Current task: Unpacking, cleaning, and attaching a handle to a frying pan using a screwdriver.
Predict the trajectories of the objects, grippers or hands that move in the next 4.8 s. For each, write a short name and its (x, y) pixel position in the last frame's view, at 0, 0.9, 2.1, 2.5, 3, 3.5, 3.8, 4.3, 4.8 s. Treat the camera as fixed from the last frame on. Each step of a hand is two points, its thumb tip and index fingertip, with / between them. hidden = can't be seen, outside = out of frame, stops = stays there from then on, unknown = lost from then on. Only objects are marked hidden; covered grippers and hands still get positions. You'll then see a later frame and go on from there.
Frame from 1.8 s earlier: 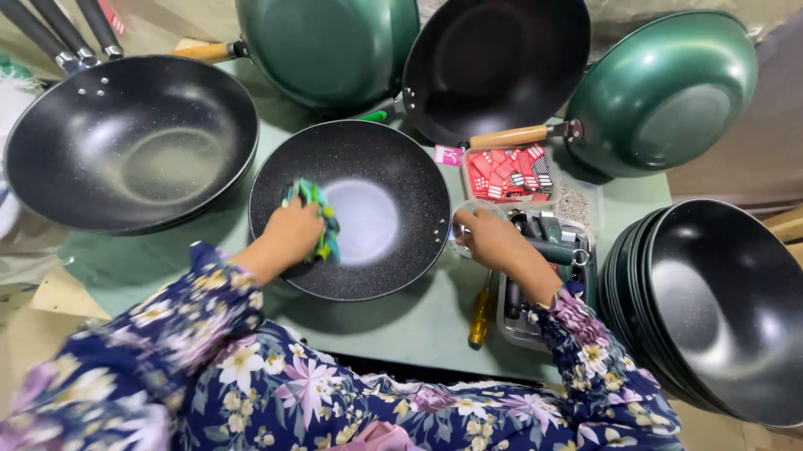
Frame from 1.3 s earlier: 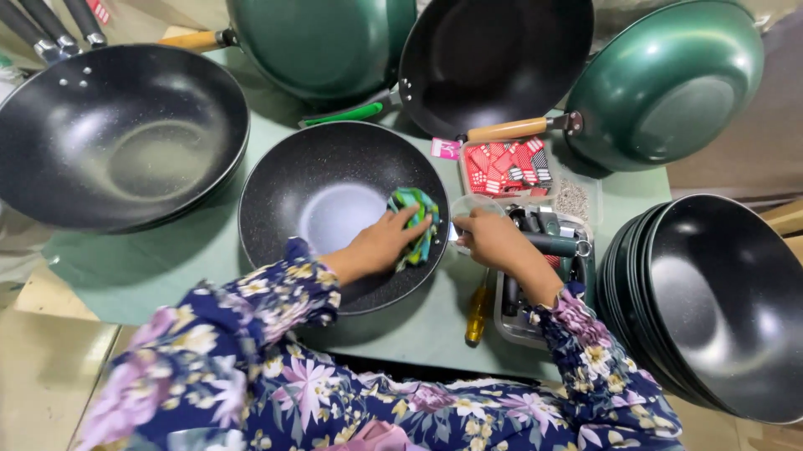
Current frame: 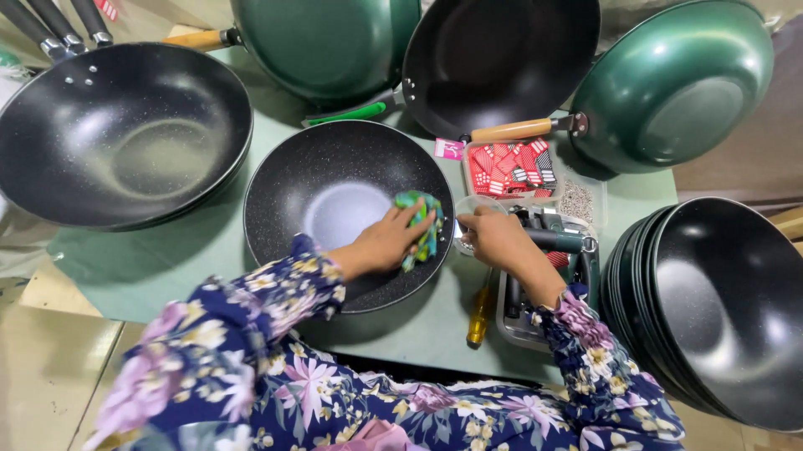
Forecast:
green patterned cleaning cloth: (420, 224) (341, 273) (302, 227) (407, 263) (387, 144) (268, 217) (283, 251) (368, 275) (365, 174)
left hand: (415, 249)/(436, 214) (335, 286)/(343, 265) (308, 248)/(305, 214) (406, 278)/(416, 253) (380, 154)/(407, 126) (282, 236)/(276, 207) (306, 277)/(289, 256) (371, 296)/(368, 294) (381, 203)/(382, 173)

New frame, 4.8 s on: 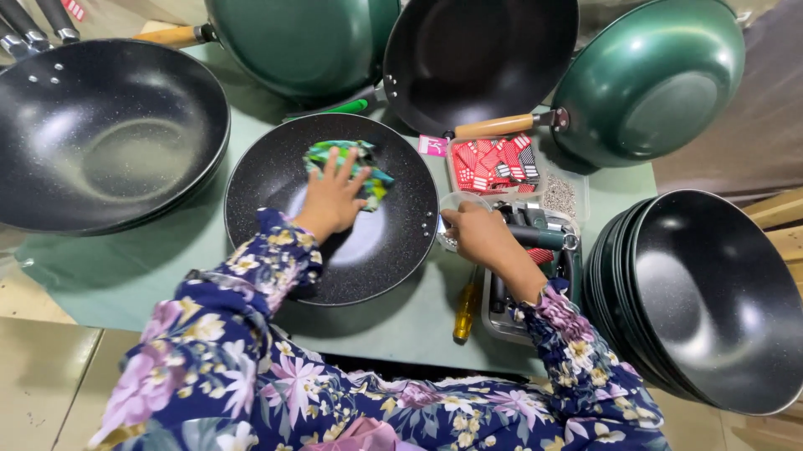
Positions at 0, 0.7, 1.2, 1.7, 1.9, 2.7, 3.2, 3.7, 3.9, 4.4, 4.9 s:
green patterned cleaning cloth: (350, 170) (386, 247) (334, 160) (340, 268) (384, 252) (311, 240) (405, 216) (309, 141) (281, 187) (382, 252) (349, 174)
left hand: (367, 199)/(368, 170) (387, 276)/(403, 251) (355, 188)/(353, 156) (341, 281)/(350, 273) (382, 272)/(404, 246) (317, 263)/(325, 231) (409, 239)/(425, 209) (318, 164)/(330, 140) (293, 208)/(295, 187) (382, 276)/(394, 252) (364, 197)/(362, 167)

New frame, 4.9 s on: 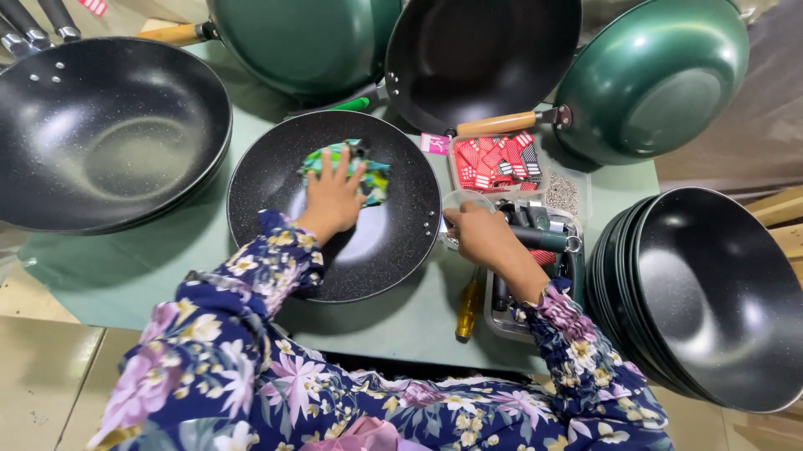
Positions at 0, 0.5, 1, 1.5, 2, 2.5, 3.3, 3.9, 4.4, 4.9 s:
green patterned cleaning cloth: (350, 172) (345, 267) (392, 183) (321, 228) (403, 229) (330, 179) (402, 201) (314, 224) (404, 230) (318, 177)
left hand: (365, 195)/(363, 165) (344, 286)/(344, 269) (402, 211)/(406, 179) (331, 254)/(325, 222) (410, 255)/(422, 225) (347, 203)/(346, 177) (404, 230)/(418, 200) (322, 246)/(322, 220) (400, 253)/(416, 225) (336, 201)/(329, 172)

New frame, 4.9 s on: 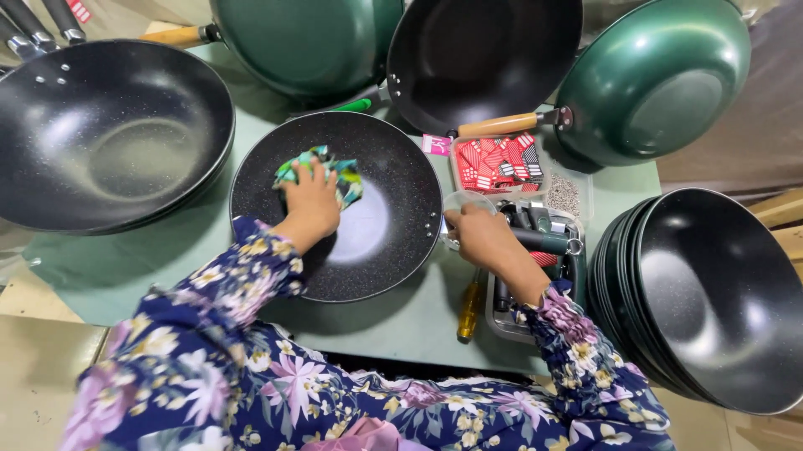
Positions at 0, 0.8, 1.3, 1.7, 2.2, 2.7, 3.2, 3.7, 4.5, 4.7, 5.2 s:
green patterned cleaning cloth: (321, 178) (398, 195) (323, 200) (385, 257) (347, 168) (356, 261) (388, 179) (327, 232) (346, 167) (311, 195) (385, 260)
left hand: (339, 202)/(333, 173) (401, 223)/(411, 192) (335, 227)/(330, 200) (382, 272)/(393, 253) (361, 193)/(359, 165) (352, 282)/(352, 261) (392, 206)/(398, 175) (323, 256)/(326, 230) (350, 189)/(355, 165) (316, 217)/(316, 194) (381, 277)/(396, 259)

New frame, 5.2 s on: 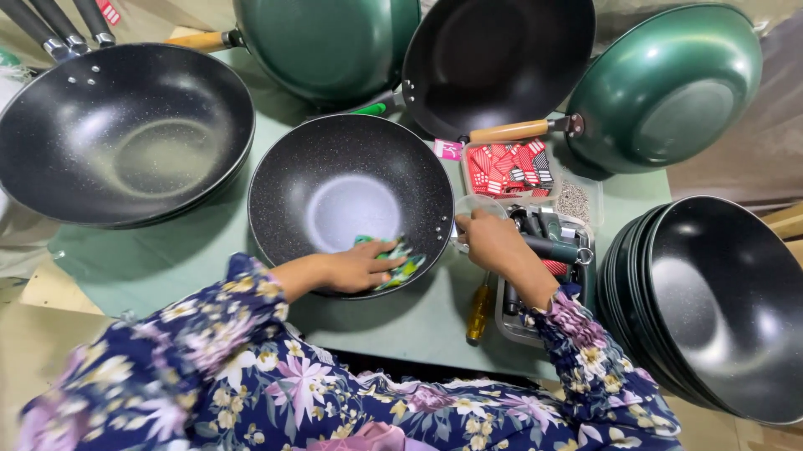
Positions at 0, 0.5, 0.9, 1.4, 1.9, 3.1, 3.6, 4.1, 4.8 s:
green patterned cleaning cloth: (393, 261) (351, 182) (354, 263) (395, 187) (325, 242) (346, 251) (458, 234) (462, 228) (508, 237)
left hand: (389, 278)/(404, 260) (364, 205)/(362, 177) (354, 280)/(350, 259) (401, 212)/(406, 181) (326, 265)/(323, 241) (346, 269)/(348, 245) (458, 258)/(465, 224) (453, 245)/(454, 235) (509, 249)/(521, 220)
right hand: (462, 239)/(462, 232) (462, 239)/(461, 230) (465, 237)/(458, 227) (463, 241)/(458, 227) (462, 239)/(459, 231) (466, 245)/(461, 220) (532, 246)/(520, 228) (542, 255)/(546, 232) (586, 249)/(573, 227)

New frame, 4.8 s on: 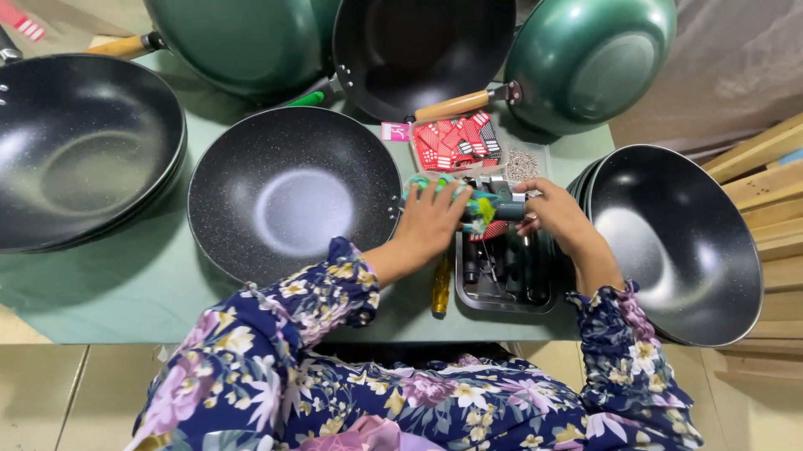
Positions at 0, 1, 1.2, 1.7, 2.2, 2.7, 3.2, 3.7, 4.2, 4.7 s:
green patterned cleaning cloth: (459, 207) (433, 197) (439, 198) (502, 197) (426, 194) (499, 189) (437, 194) (492, 191) (447, 191) (431, 187)
left hand: (462, 218)/(468, 188) (421, 217)/(430, 184) (438, 211)/(441, 183) (514, 206)/(519, 184) (417, 210)/(425, 180) (506, 199)/(523, 177) (428, 205)/(441, 176) (495, 196)/(511, 174) (447, 197)/(467, 181) (434, 193)/(444, 179)
right hand: (531, 207)/(519, 189) (529, 182)/(519, 185) (530, 180)/(519, 183) stops

